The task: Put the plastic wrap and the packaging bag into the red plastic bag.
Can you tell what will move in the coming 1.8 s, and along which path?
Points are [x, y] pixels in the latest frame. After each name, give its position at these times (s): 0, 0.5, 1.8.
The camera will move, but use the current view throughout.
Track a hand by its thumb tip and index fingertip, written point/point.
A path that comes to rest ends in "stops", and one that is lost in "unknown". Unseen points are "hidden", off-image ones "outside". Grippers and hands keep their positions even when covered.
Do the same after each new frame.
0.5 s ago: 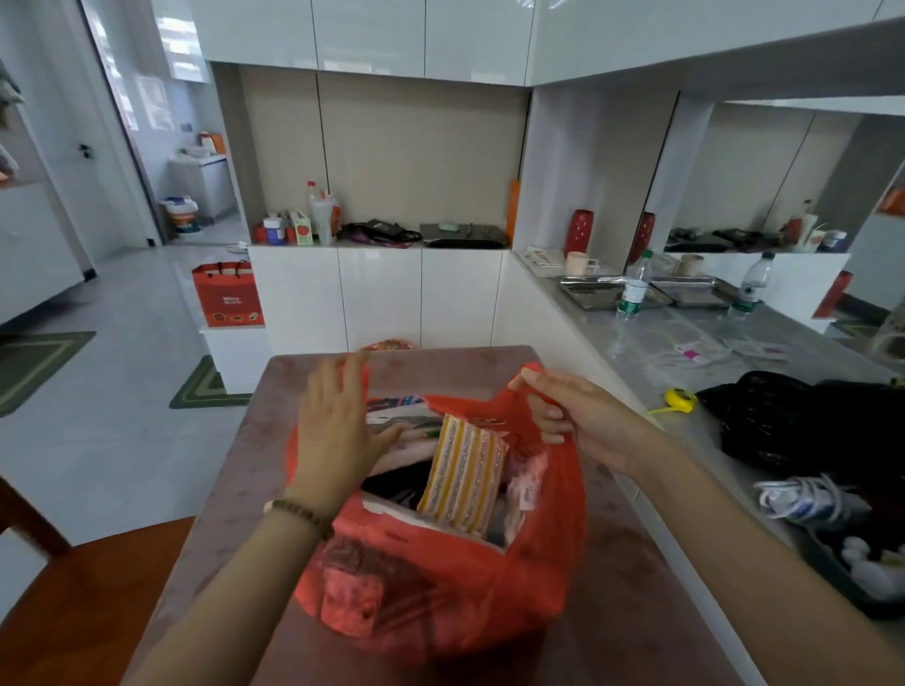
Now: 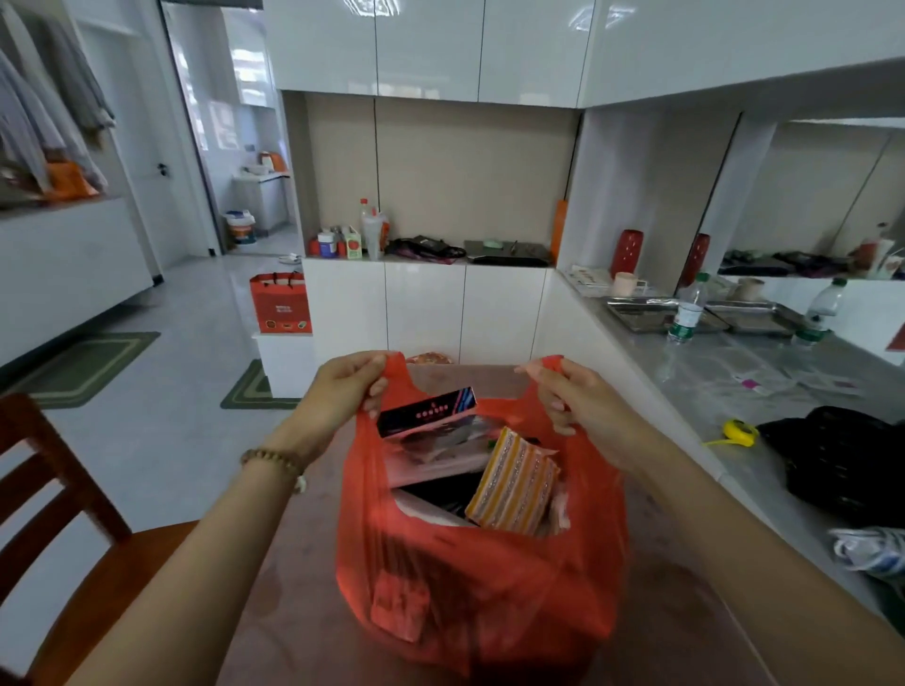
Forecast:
red plastic bag: [481, 545] [473, 538] [468, 566]
clear packaging bag with black header card and gray contents: [441, 431] [441, 431] [477, 493]
left hand: [382, 355]/[403, 364] [339, 374]/[365, 360] [359, 388]/[365, 372]
right hand: [525, 366]/[512, 374] [510, 351]/[541, 356] [470, 502]/[462, 475]

